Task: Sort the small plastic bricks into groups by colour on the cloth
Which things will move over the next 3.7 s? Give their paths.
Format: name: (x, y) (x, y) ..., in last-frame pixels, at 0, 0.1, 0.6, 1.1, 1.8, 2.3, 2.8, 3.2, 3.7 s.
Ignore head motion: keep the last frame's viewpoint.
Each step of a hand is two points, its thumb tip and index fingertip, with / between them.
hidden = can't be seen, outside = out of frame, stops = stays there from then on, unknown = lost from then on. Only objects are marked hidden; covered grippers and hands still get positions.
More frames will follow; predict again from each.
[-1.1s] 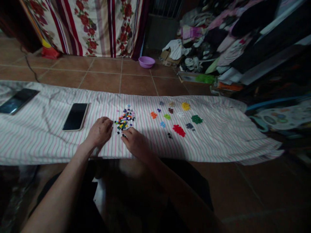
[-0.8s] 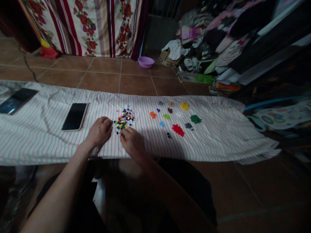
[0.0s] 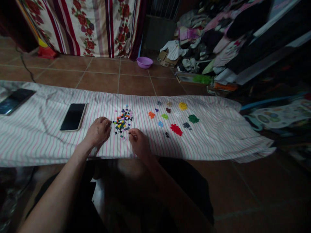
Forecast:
small black brick: (129, 133) (130, 134) (149, 137) (168, 136) (167, 134) (168, 136) stops
left hand: (110, 126)/(110, 124) (110, 126)/(111, 124) (110, 127)/(110, 124) (109, 127)/(111, 125) (107, 133)/(107, 128) stops
right hand: (131, 135)/(127, 133) (132, 136)/(129, 134) (151, 139)/(147, 136) (169, 138)/(168, 135) (169, 138)/(167, 133) (169, 138)/(167, 133) (126, 135)/(124, 136) (121, 135)/(121, 135) (124, 133)/(122, 133)

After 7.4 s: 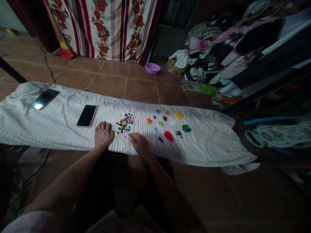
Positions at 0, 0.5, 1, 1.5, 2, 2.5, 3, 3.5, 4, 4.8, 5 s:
small dark grey brick: hidden (128, 129) (127, 130) (129, 130) (132, 131) (133, 129) (133, 129) (134, 129) (141, 131) (145, 133) (145, 132)
right hand: (131, 137)/(128, 136) (130, 132)/(126, 128) (129, 132)/(126, 129) (131, 132)/(129, 130) (132, 132)/(131, 130) (135, 130)/(132, 128) (134, 130)/(133, 128) (135, 132)/(133, 129) (142, 134)/(140, 131) (146, 135)/(144, 133) (146, 135)/(144, 133)

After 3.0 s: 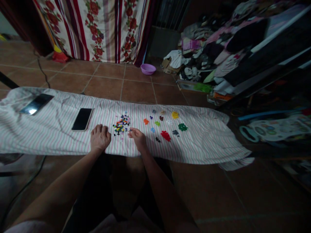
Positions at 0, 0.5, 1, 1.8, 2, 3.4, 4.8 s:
small dark grey brick: (129, 131) (131, 131) (138, 132) (142, 133) (142, 133) (147, 111) (145, 110)
right hand: (131, 131)/(129, 129) (132, 133)/(130, 131) (139, 135)/(137, 132) (143, 136)/(141, 134) (143, 136)/(141, 133) (147, 113)/(145, 112) (131, 130)/(128, 130)

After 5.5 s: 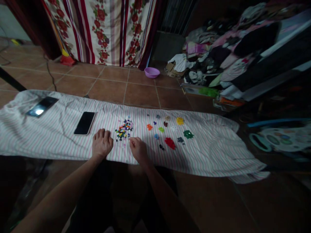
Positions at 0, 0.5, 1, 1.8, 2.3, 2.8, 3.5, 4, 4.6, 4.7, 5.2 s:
small dark grey brick: hidden (130, 134) (129, 136) (133, 134) (135, 132) (139, 124) (149, 113) stops
right hand: (131, 142)/(128, 140) (128, 137)/(129, 135) (130, 138)/(129, 135) (134, 136)/(131, 134) (137, 132)/(134, 131) (140, 126)/(138, 125) (151, 114)/(147, 113) (149, 116)/(147, 115) (150, 116)/(147, 115) (150, 116)/(147, 115) (152, 115)/(149, 114)

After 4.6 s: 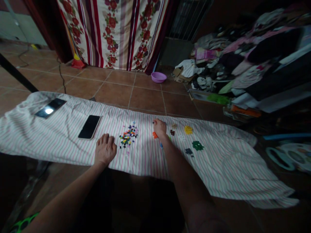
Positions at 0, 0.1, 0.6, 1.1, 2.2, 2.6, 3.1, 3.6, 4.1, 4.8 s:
small dark grey brick: hidden hidden hidden hidden (129, 143) (131, 143) (135, 141) (141, 136) (145, 130) (156, 122)
right hand: (156, 123)/(153, 122) (156, 123)/(152, 122) (158, 122)/(155, 120) (151, 129)/(148, 128) (129, 145)/(127, 144) (133, 144)/(130, 142) (136, 143)/(135, 140) (142, 138)/(141, 136) (146, 131)/(144, 129) (156, 124)/(155, 122)

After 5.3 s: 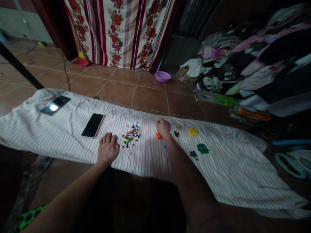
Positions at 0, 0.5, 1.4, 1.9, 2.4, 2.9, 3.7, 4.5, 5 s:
left hand: (116, 143)/(117, 138) (116, 143)/(117, 138) (116, 143)/(116, 138) (117, 143)/(118, 139) (129, 150)/(131, 145) (130, 147)/(130, 146) (130, 148)/(130, 147) stops
right hand: (159, 122)/(158, 122) (160, 121)/(158, 121) (134, 146)/(130, 144) (129, 146)/(126, 144) (134, 146)/(131, 145) (133, 147)/(130, 146) (132, 147)/(130, 147) (131, 148)/(129, 150) (132, 147)/(130, 150)

